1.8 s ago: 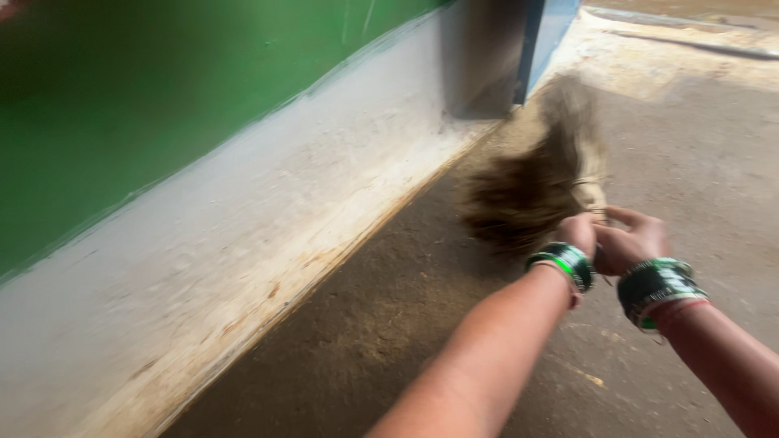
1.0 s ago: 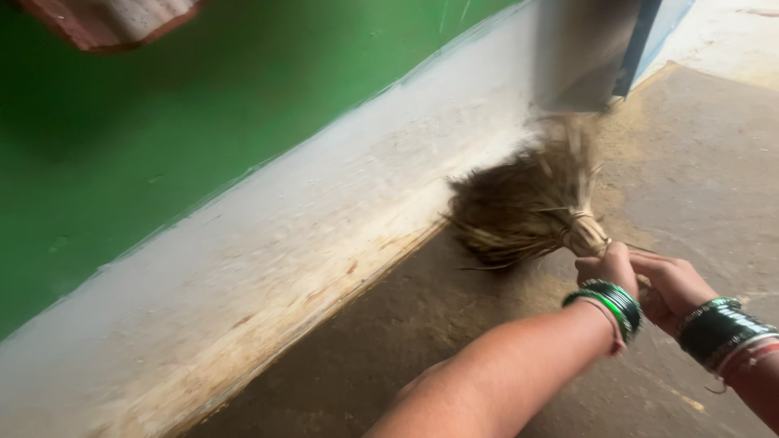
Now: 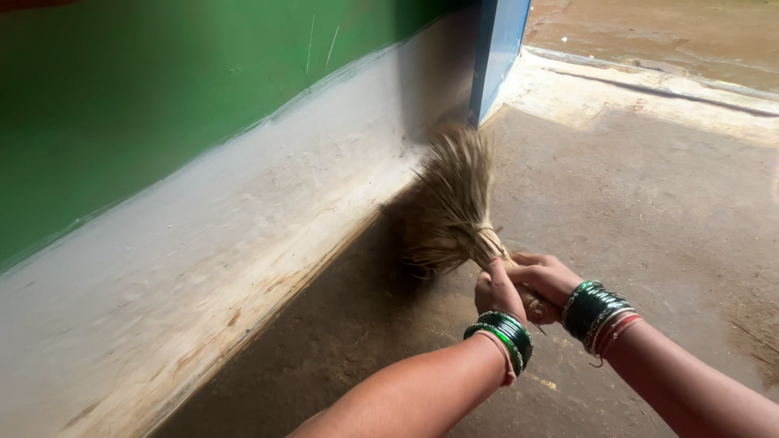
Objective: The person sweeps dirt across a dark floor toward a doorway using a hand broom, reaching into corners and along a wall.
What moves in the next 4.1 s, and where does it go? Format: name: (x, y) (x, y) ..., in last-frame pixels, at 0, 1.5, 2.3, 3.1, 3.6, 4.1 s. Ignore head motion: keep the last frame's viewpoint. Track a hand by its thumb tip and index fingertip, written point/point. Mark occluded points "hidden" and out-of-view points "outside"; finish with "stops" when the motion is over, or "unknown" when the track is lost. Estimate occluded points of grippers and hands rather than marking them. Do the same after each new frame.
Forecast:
straw hand broom: (460, 217) (565, 210) (524, 245) (558, 189) (545, 201) (602, 144)
left hand: (494, 254)/(506, 270) (612, 269)/(594, 277) (617, 296)/(568, 296) (651, 237)/(599, 235) (642, 227)/(583, 238) (663, 203)/(631, 189)
right hand: (502, 270)/(496, 265) (599, 270)/(602, 256) (599, 307)/(592, 291) (629, 250)/(640, 227) (626, 240)/(619, 239) (645, 216)/(651, 190)

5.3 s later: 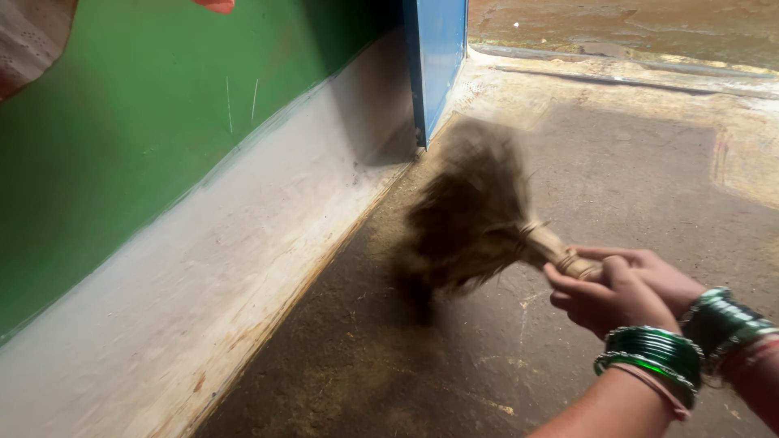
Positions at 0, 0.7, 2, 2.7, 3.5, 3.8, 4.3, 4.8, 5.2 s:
straw hand broom: (484, 219) (599, 185) (604, 187) (509, 247) (518, 267) (581, 258) (599, 199) (560, 258) (608, 212)
left hand: (614, 269)/(558, 265) (627, 241)/(590, 246) (578, 250)/(581, 258) (574, 286)/(590, 295) (584, 303)/(611, 301) (650, 288)/(674, 296) (618, 291)/(625, 300) (641, 305)/(656, 310) (654, 290)/(660, 288)
right hand: (589, 272)/(578, 257) (618, 251)/(641, 224) (610, 242)/(630, 232) (579, 286)/(581, 279) (625, 297)/(620, 287) (669, 306)/(667, 288) (653, 280)/(669, 247) (652, 309)/(651, 297) (665, 283)/(675, 258)

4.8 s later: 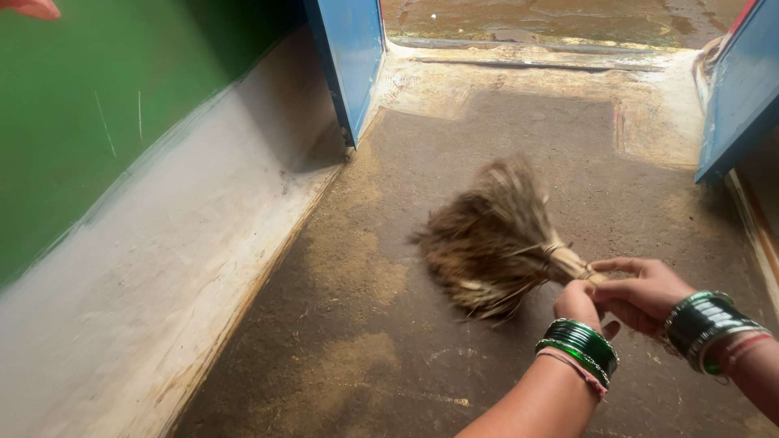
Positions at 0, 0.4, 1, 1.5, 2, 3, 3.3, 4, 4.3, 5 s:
straw hand broom: (502, 246) (540, 195) (512, 245) (530, 189) (511, 254) (550, 233) (608, 159) (711, 184) (731, 274) (694, 209)
left hand: (582, 283)/(596, 285) (591, 267)/(597, 264) (575, 288)/(588, 293) (562, 274)/(565, 274) (580, 292)/(599, 291) (610, 290)/(628, 294) (618, 275)/(634, 271) (701, 322)/(708, 314) (714, 383)/(710, 378) (649, 308)/(654, 310)
right hand: (592, 287)/(590, 273) (600, 259)/(607, 232) (609, 289)/(605, 268) (593, 252)/(606, 222) (616, 300)/(615, 276) (631, 294)/(631, 272) (647, 298)/(697, 243) (692, 357)/(725, 342) (674, 392)/(679, 402) (643, 322)/(636, 340)

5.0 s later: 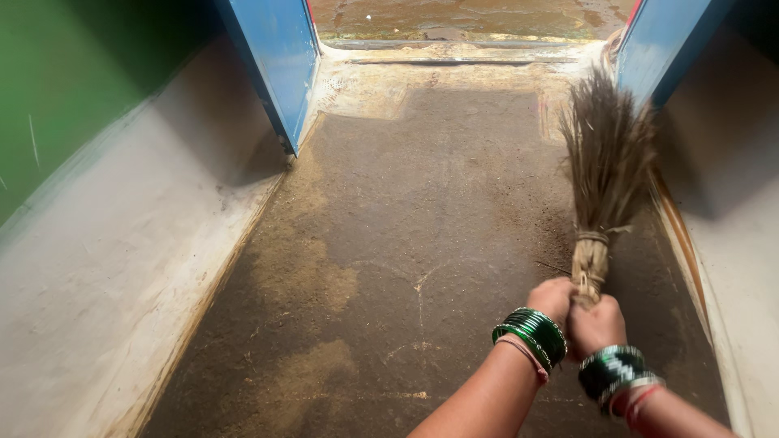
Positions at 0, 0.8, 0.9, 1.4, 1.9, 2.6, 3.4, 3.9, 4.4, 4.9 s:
straw hand broom: (602, 189) (559, 194) (560, 176) (591, 270) (517, 193) (540, 181) (531, 226) (597, 201) (544, 225) (604, 211)
left hand: (575, 283)/(580, 285) (533, 277)/(539, 276) (534, 270)/(541, 269) (526, 347)/(517, 351) (485, 266)/(479, 252) (507, 286)/(508, 261) (501, 299)/(503, 293) (559, 306)/(560, 289) (540, 291)/(535, 289) (592, 310)/(583, 306)
right hand: (571, 297)/(567, 315) (535, 274)/(531, 287) (534, 276)/(530, 289) (500, 349)/(515, 354) (486, 268)/(475, 274) (494, 301)/(519, 304) (488, 302)/(479, 313) (528, 320)/(542, 325) (535, 295)/(523, 306) (567, 330)/(585, 338)

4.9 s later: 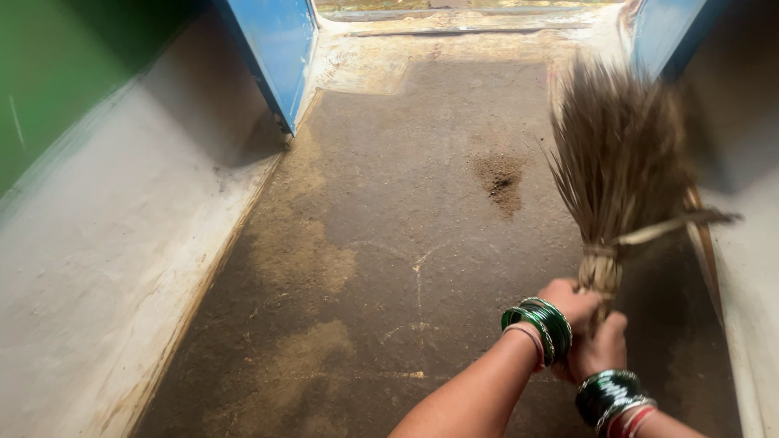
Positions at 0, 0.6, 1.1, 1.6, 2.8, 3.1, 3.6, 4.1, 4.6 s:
straw hand broom: (615, 189) (588, 181) (619, 239) (581, 159) (602, 209) (588, 212) (573, 190) (579, 190) (576, 197)
left hand: (598, 292)/(589, 288) (580, 266)/(563, 252) (601, 333)/(587, 334) (586, 260)/(555, 247) (578, 300)/(572, 307) (543, 285)/(536, 282) (532, 243)/(538, 248) (580, 236)/(579, 253) (609, 289)/(581, 289)
right hand: (572, 313)/(590, 321) (560, 266)/(554, 278) (564, 333)/(578, 339) (570, 262)/(566, 270) (558, 264)/(559, 283) (542, 254)/(538, 270) (540, 221)/(536, 234) (596, 239)/(607, 249) (637, 266)/(654, 246)

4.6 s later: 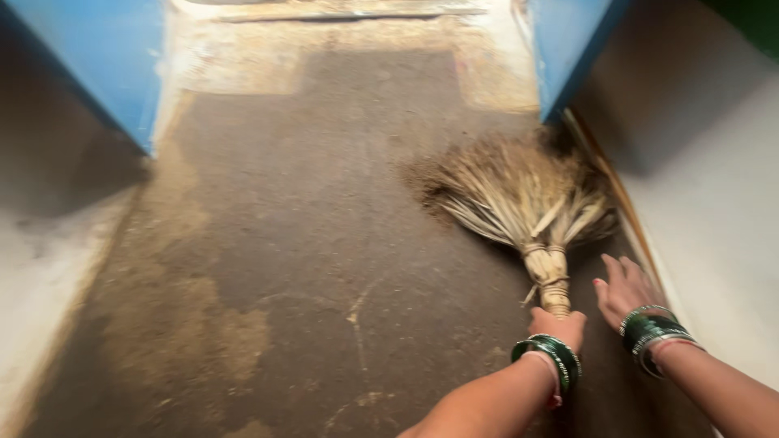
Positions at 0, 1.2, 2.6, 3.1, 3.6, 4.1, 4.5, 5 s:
straw hand broom: (529, 213) (551, 218) (701, 369) (676, 329) (585, 198) (684, 344) (648, 259) (607, 231)
white and orange hose: (633, 229) (674, 254) outside (764, 291) outside outside outside outside
left hand: (584, 321)/(549, 318) (608, 319)/(598, 314) (615, 397)/(582, 381) (605, 350)/(575, 318) (564, 278)/(526, 267) (594, 352)/(563, 319) (613, 297)/(570, 283) (598, 310)/(560, 309)
right hand: (600, 282)/(612, 256) (653, 301)/(686, 300) (734, 262)/(755, 230) (719, 277)/(730, 236) (760, 267)/(769, 233) (767, 267)/outside (742, 276)/(751, 236) (764, 276)/(771, 238)

